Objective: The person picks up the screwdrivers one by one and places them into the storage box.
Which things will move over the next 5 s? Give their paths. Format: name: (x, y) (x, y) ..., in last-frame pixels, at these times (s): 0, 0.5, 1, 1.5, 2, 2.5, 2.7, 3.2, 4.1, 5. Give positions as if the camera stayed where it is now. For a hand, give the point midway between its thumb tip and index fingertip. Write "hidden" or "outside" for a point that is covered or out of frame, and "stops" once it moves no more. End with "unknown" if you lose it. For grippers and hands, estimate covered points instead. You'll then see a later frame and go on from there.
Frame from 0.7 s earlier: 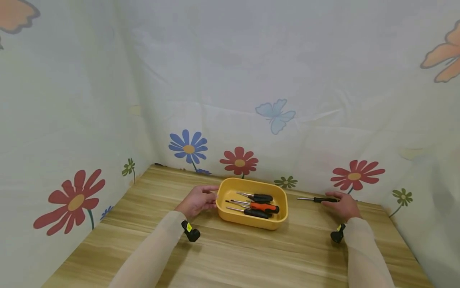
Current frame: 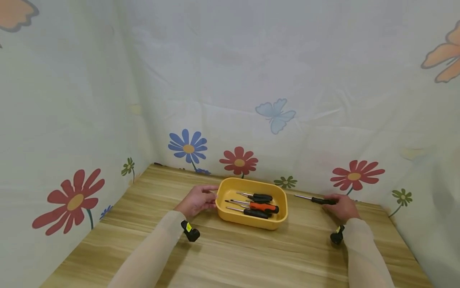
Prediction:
black-handled screwdriver: (316, 200) (315, 200) (314, 200) (314, 201) (314, 204) (312, 200) (310, 199) (297, 205) (267, 208) (255, 209)
right hand: (316, 200) (315, 203) (315, 202) (315, 203) (313, 205) (312, 202) (310, 202) (299, 206) (270, 209) (260, 211)

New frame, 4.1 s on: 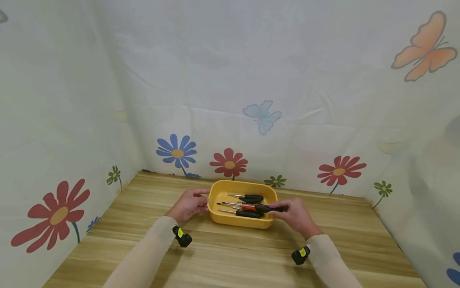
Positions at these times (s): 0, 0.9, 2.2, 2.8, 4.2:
black-handled screwdriver: (259, 208) (247, 210) (243, 210) stops
right hand: (262, 209) (252, 211) (248, 209) (248, 209) (251, 208)

